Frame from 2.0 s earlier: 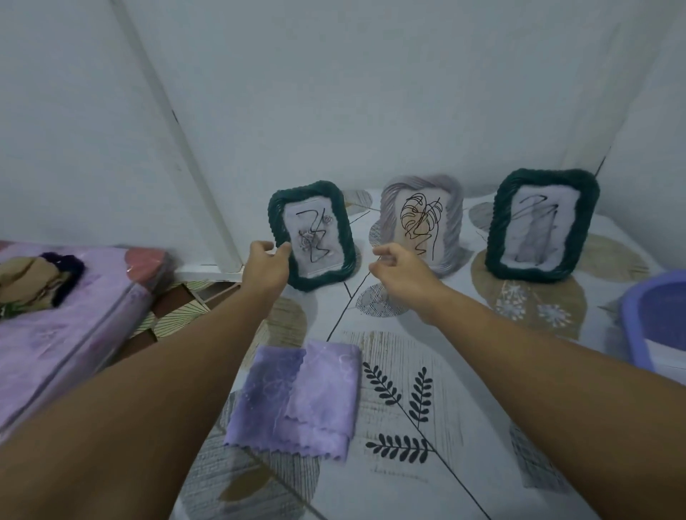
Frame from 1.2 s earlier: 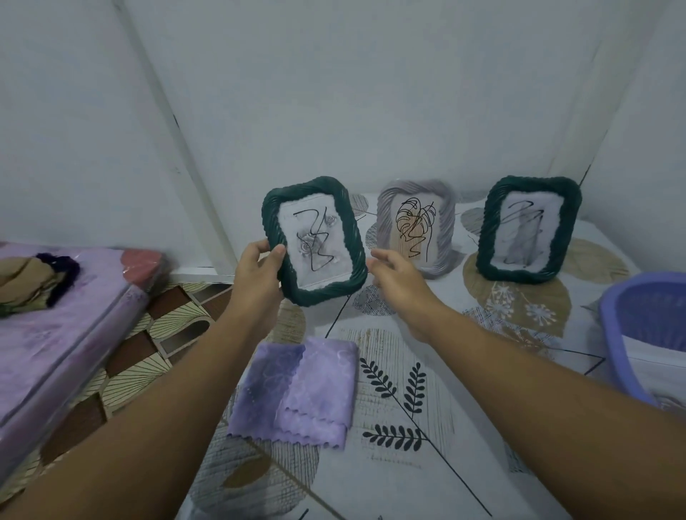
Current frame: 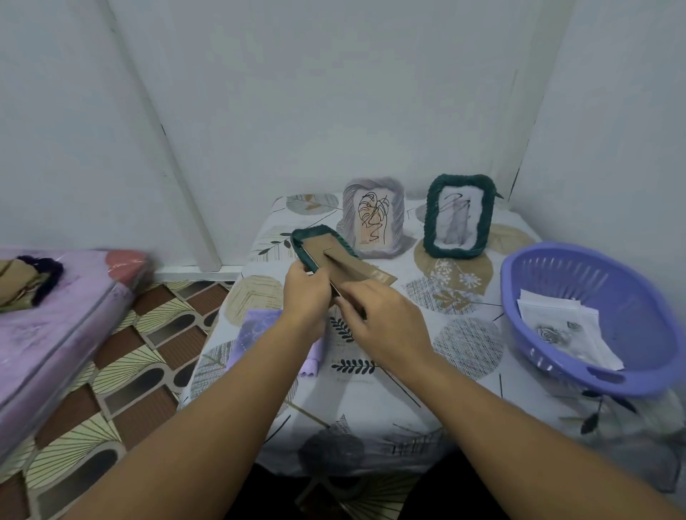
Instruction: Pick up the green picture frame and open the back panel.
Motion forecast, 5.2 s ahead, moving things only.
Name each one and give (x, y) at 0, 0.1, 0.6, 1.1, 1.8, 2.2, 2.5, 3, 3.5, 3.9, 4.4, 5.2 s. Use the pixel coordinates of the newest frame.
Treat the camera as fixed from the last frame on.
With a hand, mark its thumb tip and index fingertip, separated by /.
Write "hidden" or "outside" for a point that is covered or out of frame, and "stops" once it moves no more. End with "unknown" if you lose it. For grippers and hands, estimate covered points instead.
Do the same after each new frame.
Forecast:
green picture frame: (325, 261) (330, 271) (365, 308) (375, 325) stops
brown cardboard back panel: (330, 261) (333, 268) (364, 308) (375, 324) stops
left hand: (324, 276)/(327, 267) (324, 278)/(328, 271) (339, 304)/(348, 299) (367, 322)/(347, 320) (340, 292)/(341, 287) (346, 299)/(352, 296) (346, 299)/(353, 296) (340, 304)/(345, 301) (350, 300)/(347, 303) (351, 300)/(346, 300) (352, 300)/(347, 300) (344, 286)/(343, 282)
right hand: (341, 297)/(339, 291) (356, 285)/(357, 284) (374, 307)/(396, 286) (379, 321)/(411, 301) (385, 300)/(390, 287) (386, 305)/(391, 294) (386, 305)/(390, 290) (386, 303)/(394, 289) (396, 293)/(398, 290) (394, 286)/(401, 293) (397, 289)/(398, 294) (384, 311)/(384, 304)

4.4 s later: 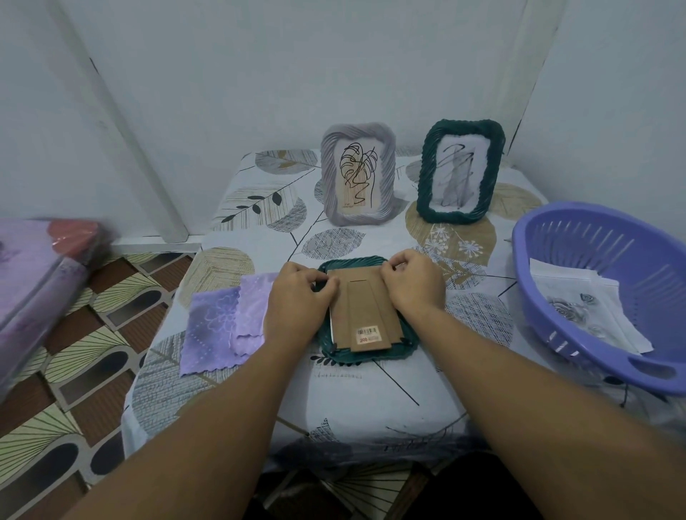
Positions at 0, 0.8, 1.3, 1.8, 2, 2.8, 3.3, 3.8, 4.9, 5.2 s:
left hand: (334, 276)/(328, 276) (324, 259)/(322, 255) (335, 347)/(333, 343) (337, 349)/(333, 344) (336, 349)/(335, 343) (335, 351)/(344, 345) (344, 314)/(348, 306) (368, 329)/(361, 319) (362, 333)/(358, 321) (363, 332)/(358, 320)
right hand: (388, 261)/(389, 266) (373, 290)/(373, 281) (353, 330)/(358, 311) (352, 330)/(358, 313) (353, 331)/(358, 314) (352, 330)/(358, 314) (353, 330)/(360, 315) (389, 309)/(383, 305) (402, 343)/(405, 340) (405, 344)/(406, 343)

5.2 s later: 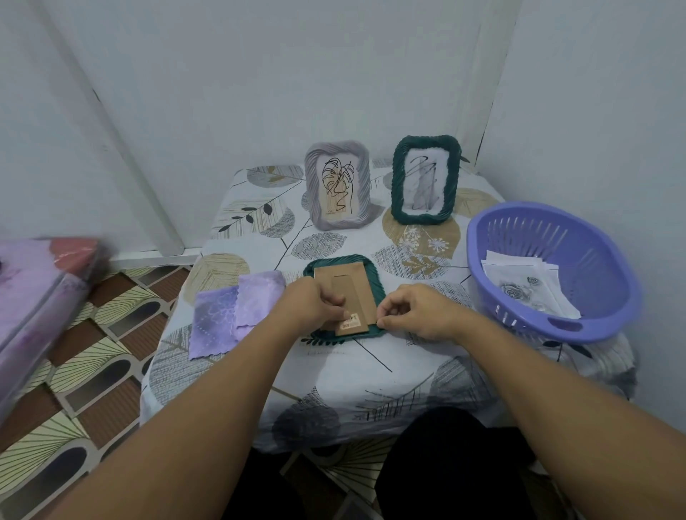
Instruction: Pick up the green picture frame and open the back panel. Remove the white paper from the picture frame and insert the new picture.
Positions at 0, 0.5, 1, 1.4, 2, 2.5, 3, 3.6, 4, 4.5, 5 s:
brown cardboard back panel: (345, 296) (345, 296) (346, 296) (344, 296) (344, 293) (345, 293) (344, 295) (340, 294) (339, 290) (342, 286) (354, 258)
left hand: (346, 318)/(341, 308) (348, 316)/(342, 307) (315, 289)/(314, 281) (304, 293)/(303, 308) (305, 291)/(304, 309) (308, 293)/(310, 286) (317, 292)/(315, 288) (305, 294)/(315, 287) (311, 293)/(316, 283) (309, 297)/(317, 287) (325, 294)/(319, 286)
right hand: (380, 324)/(381, 324) (379, 326)/(380, 323) (364, 291)/(376, 296) (349, 293)/(376, 299) (347, 292)/(365, 297) (358, 290)/(371, 293) (360, 285)/(372, 292) (321, 300)/(357, 276) (320, 291)/(353, 274) (318, 281)/(350, 265) (345, 244)/(368, 233)

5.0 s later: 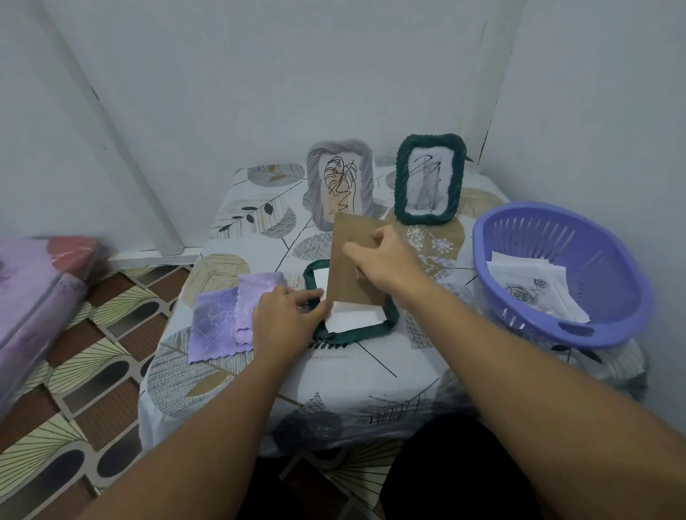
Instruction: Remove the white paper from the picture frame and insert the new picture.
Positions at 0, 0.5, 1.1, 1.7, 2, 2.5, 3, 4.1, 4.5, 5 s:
brown cardboard back panel: (358, 259) (407, 269) (417, 281) (420, 287) stops
white paper sheet: (349, 312) (349, 312) (349, 312) (352, 295) (348, 296) (346, 297) stops
left hand: (327, 296)/(321, 287) (327, 296)/(320, 289) (327, 296)/(320, 288) (327, 294)/(320, 288) (322, 294)/(317, 285) (323, 294)/(313, 286) (325, 294)/(315, 286) (315, 283)/(318, 296) (332, 297)/(313, 286) (332, 300)/(314, 287)
right hand: (349, 245)/(372, 234) (382, 262)/(412, 243) (397, 287)/(412, 282) (377, 285)/(381, 283) (374, 289)/(379, 284) (354, 291)/(376, 300) (335, 307)/(342, 286) (340, 321)/(343, 329) (345, 299)/(360, 278) (341, 303)/(364, 272)

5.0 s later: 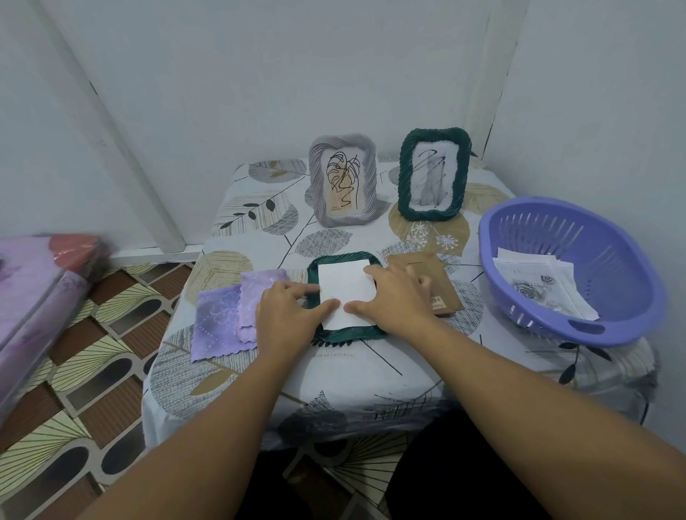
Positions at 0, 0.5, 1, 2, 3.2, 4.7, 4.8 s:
white paper sheet: (346, 294) (346, 292) (347, 289) (377, 254) (444, 264) (482, 266) (483, 267)
purple plastic basket: (571, 270) (571, 270) (571, 270) (571, 270) (589, 263) (581, 259) (584, 260)
left hand: (336, 297)/(318, 285) (339, 298)/(318, 286) (337, 299)/(320, 285) (346, 247)/(345, 269) (417, 259)/(418, 270) (476, 281)/(477, 271) (465, 267)/(472, 261)
right hand: (345, 301)/(368, 269) (344, 297)/(366, 278) (352, 292)/(369, 264) (397, 254)/(393, 269) (524, 265)/(513, 241) (500, 279)/(502, 254) (490, 268)/(500, 249)

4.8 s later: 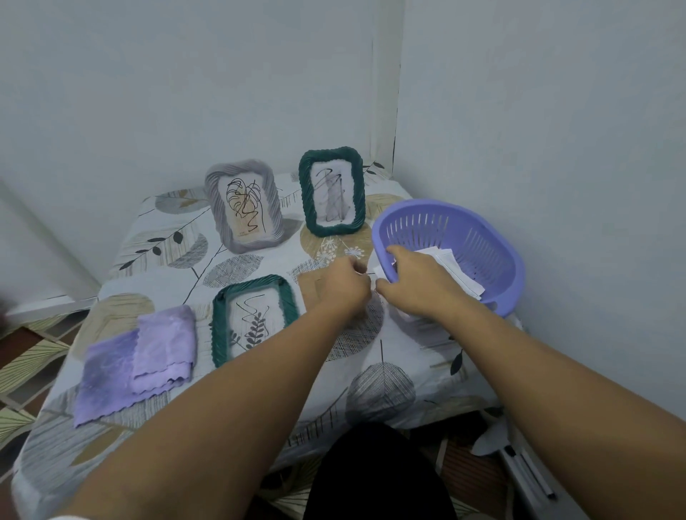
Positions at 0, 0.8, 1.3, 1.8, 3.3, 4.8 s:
white paper sheet: (377, 276) (401, 301) stops
paper with gray drawing: (451, 274) (415, 272) (412, 270) (413, 259) (275, 268) (265, 315)
left hand: (363, 277)/(368, 272) (395, 257)/(380, 250) (396, 258)/(379, 255) (395, 261)/(383, 261) (242, 279)/(228, 285) (226, 312)/(218, 308)
right hand: (378, 277)/(389, 257) (417, 298)/(440, 262) (418, 301)/(450, 259) (413, 286)/(435, 272) (273, 265)/(271, 265) (266, 305)/(274, 292)

